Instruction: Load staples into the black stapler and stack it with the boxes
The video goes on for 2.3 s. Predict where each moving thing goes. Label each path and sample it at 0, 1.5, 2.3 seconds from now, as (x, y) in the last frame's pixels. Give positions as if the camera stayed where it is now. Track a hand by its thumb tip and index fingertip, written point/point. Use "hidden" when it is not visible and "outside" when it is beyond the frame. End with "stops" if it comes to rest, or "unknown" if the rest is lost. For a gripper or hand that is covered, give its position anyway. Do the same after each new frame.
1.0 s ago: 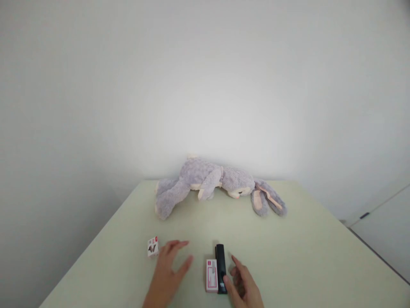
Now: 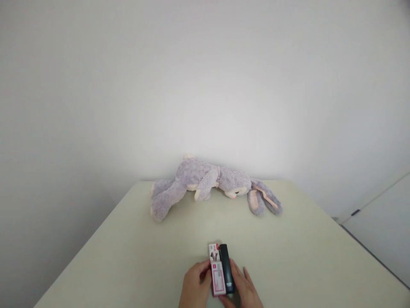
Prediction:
black stapler: (226, 268) (285, 249) (285, 249)
small white box with stapler picture: (214, 252) (268, 235) (268, 235)
red and white staple box: (218, 278) (278, 255) (278, 255)
left hand: (215, 270)/(219, 262) (197, 272)/(194, 248) (197, 272)/(192, 249)
right hand: (226, 296)/(224, 264) (222, 270)/(220, 247) (221, 270)/(220, 248)

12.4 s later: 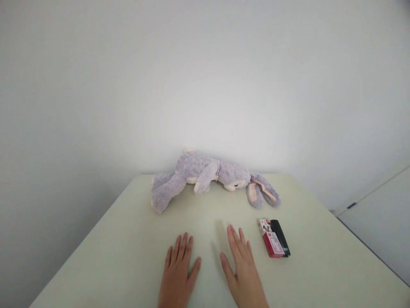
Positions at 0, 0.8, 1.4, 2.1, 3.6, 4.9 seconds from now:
black stapler: (281, 237) (274, 237) (215, 249) (225, 251) (215, 247) (225, 246)
red and white staple box: (274, 244) (274, 244) (203, 256) (174, 241) (172, 253) (172, 253)
red and white staple box: hidden hidden hidden (200, 255) (215, 275) (204, 271)
right hand: (225, 257)/(228, 235) (275, 234)/(272, 234) (213, 247)/(214, 242) (223, 250)/(225, 245) (220, 237)/(221, 236) (201, 249)/(200, 248)

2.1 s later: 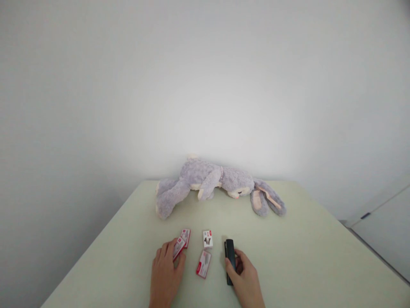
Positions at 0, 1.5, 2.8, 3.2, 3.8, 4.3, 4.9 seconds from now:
black stapler: (230, 260) (219, 255) (229, 255) (229, 255) (228, 257) (228, 257) (227, 252)
red and white staple box: (179, 248) (177, 261) stops
red and white staple box: (204, 264) (220, 285) (209, 281) (209, 282) (207, 283) (218, 280) (217, 278)
left hand: (180, 253)/(180, 241) (214, 294)/(210, 263) (205, 289)/(208, 268) (205, 289)/(207, 270) (206, 295)/(208, 276) (207, 282)/(208, 274) (215, 288)/(213, 263)
right hand: (228, 259)/(230, 253) (224, 245)/(226, 245) (205, 257)/(204, 256) (207, 262)/(205, 265) (220, 290)/(213, 289) (229, 280)/(230, 286) (239, 251)/(237, 249)

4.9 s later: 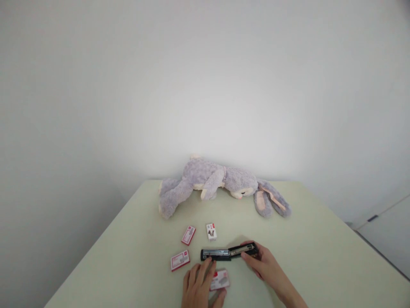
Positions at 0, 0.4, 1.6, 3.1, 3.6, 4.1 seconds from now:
black stapler: (229, 252) (213, 250) (227, 237) (172, 253) stops
small white box with stapler picture: (211, 231) (211, 231) (211, 231) (165, 240) stops
red and white staple box: (179, 260) (179, 260) (192, 256) (153, 260) (149, 264) (149, 264)
red and white staple box: (188, 234) (188, 234) (195, 236) (157, 241) stops
red and white staple box: (220, 279) (220, 279) (201, 256) (161, 261) stops
left hand: (218, 288)/(216, 263) (218, 287)/(216, 262) (203, 254)/(197, 239) (159, 268)/(160, 250) unknown
right hand: (243, 252)/(240, 249) (218, 255)/(219, 252) (229, 234)/(231, 234) unknown

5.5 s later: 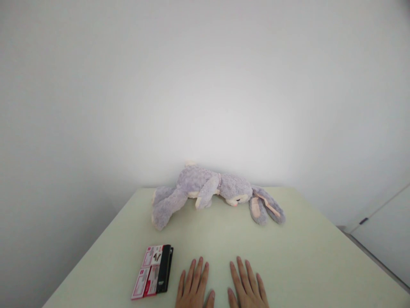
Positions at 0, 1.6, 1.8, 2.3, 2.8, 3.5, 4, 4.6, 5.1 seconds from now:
black stapler: (165, 268) (165, 268) (165, 268) (165, 265) (203, 255) (213, 247) (222, 245) stops
red and white staple box: (151, 281) (151, 281) (151, 281) (151, 281) (151, 281) (151, 281) (153, 276) (219, 287) (214, 285)
left hand: (206, 288)/(209, 265) (205, 290)/(209, 265) (206, 289)/(209, 266) (215, 302)/(214, 279) (195, 293)/(199, 271) (205, 277)/(205, 255) (169, 280)/(166, 266) (213, 299)/(218, 279) (210, 297)/(212, 271)
right hand: (232, 287)/(231, 265) (232, 287)/(230, 265) (232, 286)/(231, 262) (160, 274)/(174, 243) (211, 262)/(200, 247) (223, 233)/(220, 228) (261, 255)/(256, 251) (225, 282)/(225, 293) (225, 282)/(221, 287)

